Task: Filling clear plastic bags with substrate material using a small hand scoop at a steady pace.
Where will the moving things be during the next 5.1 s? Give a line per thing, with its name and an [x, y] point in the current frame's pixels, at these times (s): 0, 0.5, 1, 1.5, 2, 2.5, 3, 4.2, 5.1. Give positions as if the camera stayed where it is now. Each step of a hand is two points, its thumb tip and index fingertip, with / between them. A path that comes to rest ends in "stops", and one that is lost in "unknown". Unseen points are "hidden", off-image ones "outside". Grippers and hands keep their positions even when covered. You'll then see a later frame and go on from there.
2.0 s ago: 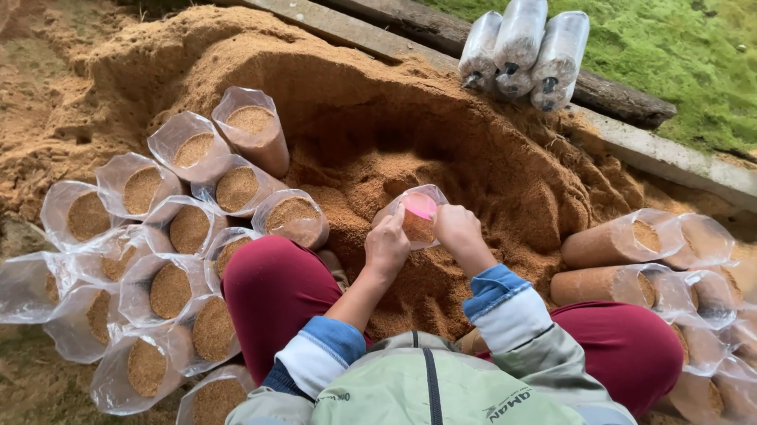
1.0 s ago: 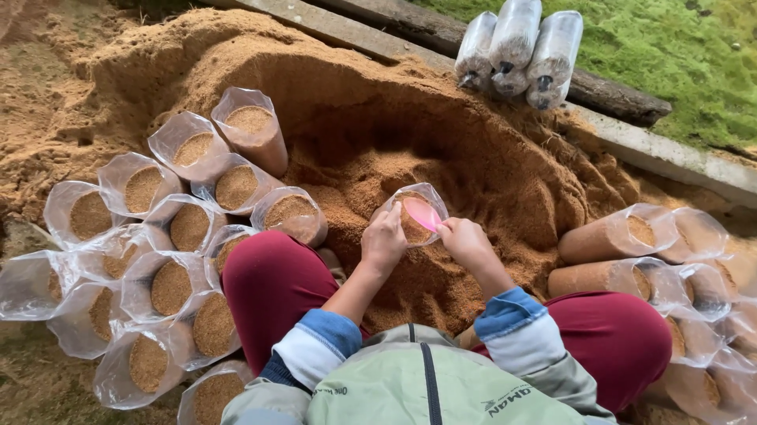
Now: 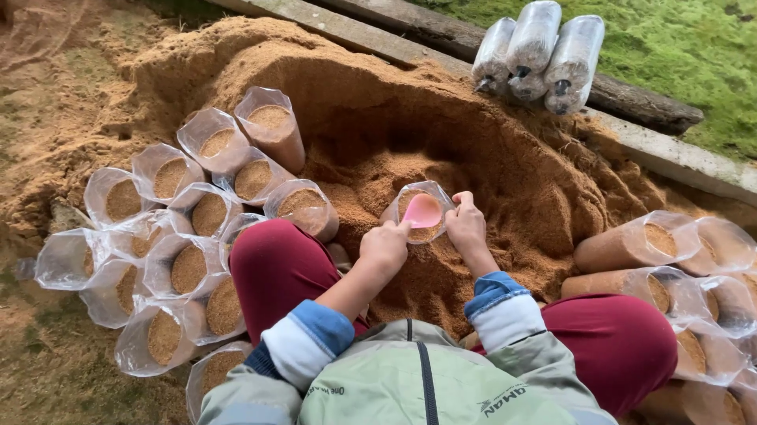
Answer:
pink plastic scoop: [421, 213] [424, 209] [423, 216] [419, 221] [417, 215] [449, 207] [441, 200] [423, 223] [425, 219]
left hand: [399, 241]/[407, 229] [412, 231]/[414, 230] [400, 235]/[405, 231] [386, 231]/[402, 230] [389, 233]/[403, 230] [437, 256]/[439, 236] [413, 235]/[401, 232] stops
right hand: [450, 214]/[452, 204] [450, 215]/[448, 205] [451, 213]/[447, 203] [447, 217]/[446, 204] [443, 213]/[448, 202] [441, 219]/[444, 218] [456, 208]/[451, 199] [439, 205]/[440, 209] [442, 228]/[447, 227]

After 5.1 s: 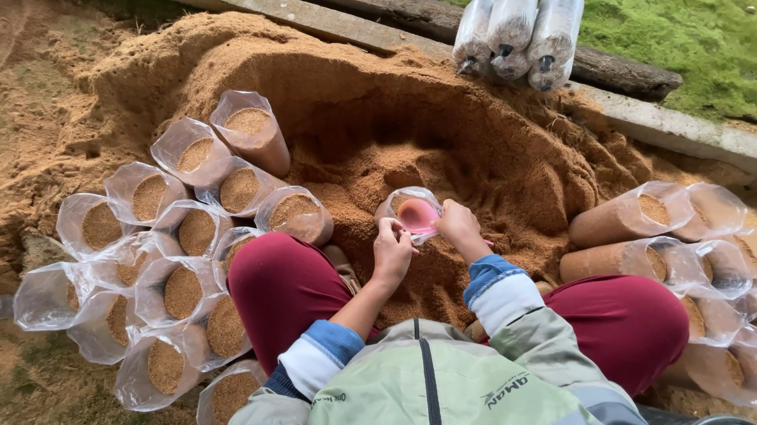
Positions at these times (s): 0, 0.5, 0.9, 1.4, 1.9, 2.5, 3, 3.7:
pink plastic scoop: [420, 216] [419, 212] [422, 208] [473, 197] [501, 221] stops
clear plastic substrate bag: [409, 214] [410, 213] [410, 213] [410, 213] [417, 210] [570, 188] outside [647, 361]
left hand: [406, 235]/[402, 229] [406, 236]/[403, 230] [404, 235]/[400, 228] [407, 222]/[392, 224] [393, 218]/[389, 210] [541, 181]/[560, 156] [569, 176]/[586, 136] [373, 159]/[375, 155]
right hand: [437, 223]/[443, 221] [430, 220]/[439, 221] [435, 219]/[445, 218] [474, 204]/[487, 202] [437, 201]/[435, 204] [613, 164]/[601, 158] outside [694, 369]/[680, 358]

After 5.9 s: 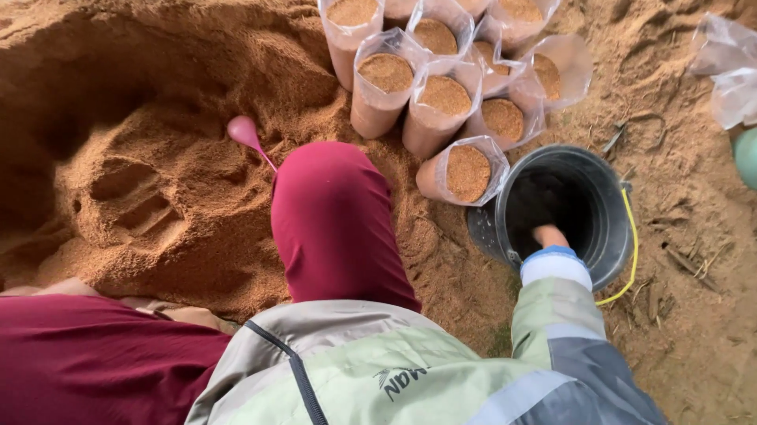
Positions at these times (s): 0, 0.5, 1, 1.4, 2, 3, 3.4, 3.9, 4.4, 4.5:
clear plastic substrate bag: hidden [537, 223] [664, 141] [57, 142] [114, 201] [142, 225] [154, 179] [148, 194] [152, 203] [162, 213]
right hand: [539, 228]/[548, 222] [562, 228]/[566, 230] [730, 134]/[722, 127] [168, 155]/[120, 145] [169, 196]/[148, 182] [162, 190]/[172, 196] [177, 175]/[168, 177] [229, 170]/[218, 169] [182, 158]/[184, 145] [183, 161]/[182, 150]

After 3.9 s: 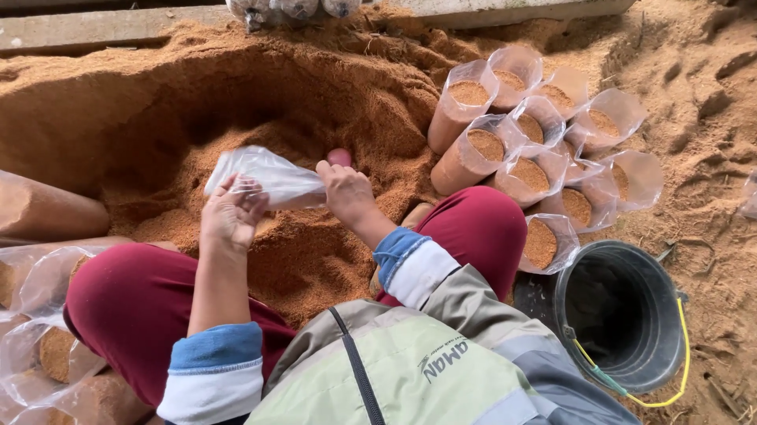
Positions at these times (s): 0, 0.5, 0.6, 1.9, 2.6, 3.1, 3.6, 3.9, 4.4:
clear plastic substrate bag: [266, 179] [276, 186] [281, 195] [283, 177] [291, 170] [295, 171] [264, 202] [263, 208] [265, 220]
left hand: [236, 179]/[235, 178] [257, 199]/[270, 198] [251, 196]/[266, 196] [266, 194]/[258, 173] [282, 209]/[315, 195] [283, 192]/[268, 171] [264, 228]/[260, 191] [265, 228]/[257, 198] [266, 239]/[256, 209]
right hand: [330, 178]/[322, 175] [311, 157]/[313, 148] [311, 160]/[311, 152] [315, 165]/[308, 144] [351, 158]/[339, 140] [297, 190]/[289, 183] [310, 172]/[296, 165] [366, 185]/[364, 177] [362, 208]/[360, 204]

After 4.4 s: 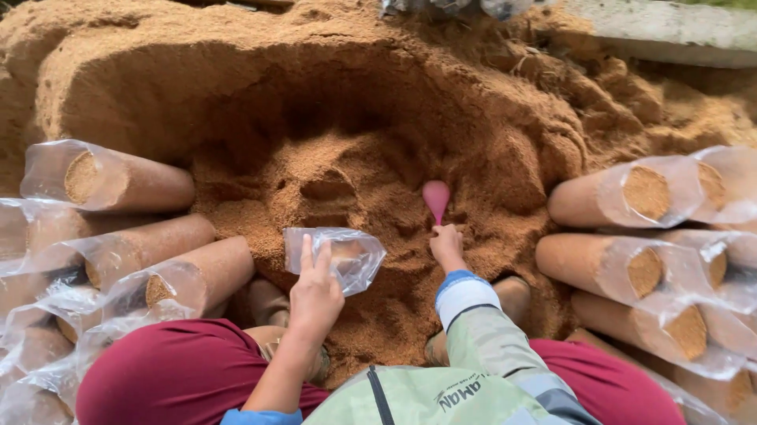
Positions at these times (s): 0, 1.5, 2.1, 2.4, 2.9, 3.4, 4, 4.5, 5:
pink plastic scoop: [436, 201] [374, 236] [323, 277] [412, 228] [379, 232] [374, 250] [339, 263] [377, 264] [374, 242]
clear plastic substrate bag: [335, 256] [322, 257] [307, 263] [311, 260] [317, 258] [312, 262] [302, 266] [311, 255] [312, 258]
left hand: [329, 278]/[329, 240] [344, 271]/[327, 235] [336, 277]/[315, 240] [329, 277]/[305, 243] [335, 278]/[314, 241] [342, 276]/[322, 235] [331, 277]/[306, 241] [327, 274]/[302, 243] [332, 277]/[311, 242]
right hand: [432, 235]/[432, 229] [439, 220]/[431, 212] [408, 243]/[400, 233] [462, 235]/[454, 227] [418, 247]/[414, 240] [449, 230]/[441, 223] [424, 240]/[421, 234] [413, 275]/[412, 275] [417, 250]/[415, 245]

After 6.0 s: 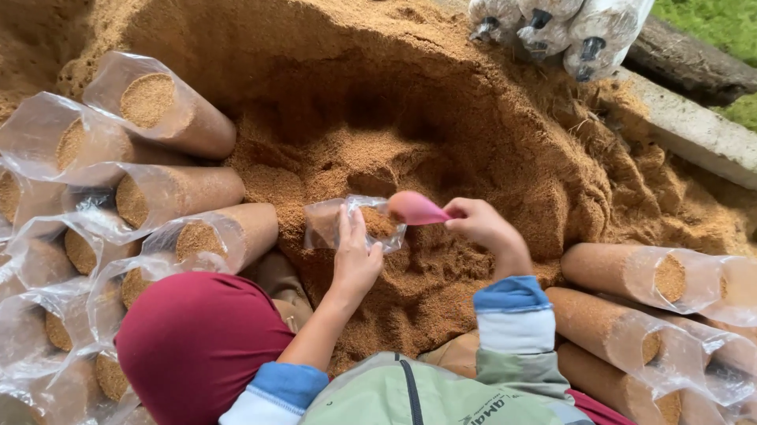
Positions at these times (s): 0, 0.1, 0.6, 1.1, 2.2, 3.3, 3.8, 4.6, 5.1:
pink plastic scoop: [418, 210] [438, 198] [438, 203] [438, 207] [456, 248] [426, 223] [415, 214] [413, 209] [431, 205]
right hand: [448, 228]/[443, 219] [462, 218]/[459, 211] [423, 230]/[425, 224] [461, 228]/[458, 220] [472, 256]/[469, 256] [452, 238]/[447, 234] [444, 230]/[442, 219] [423, 222]/[430, 214] [461, 224]/[458, 213]

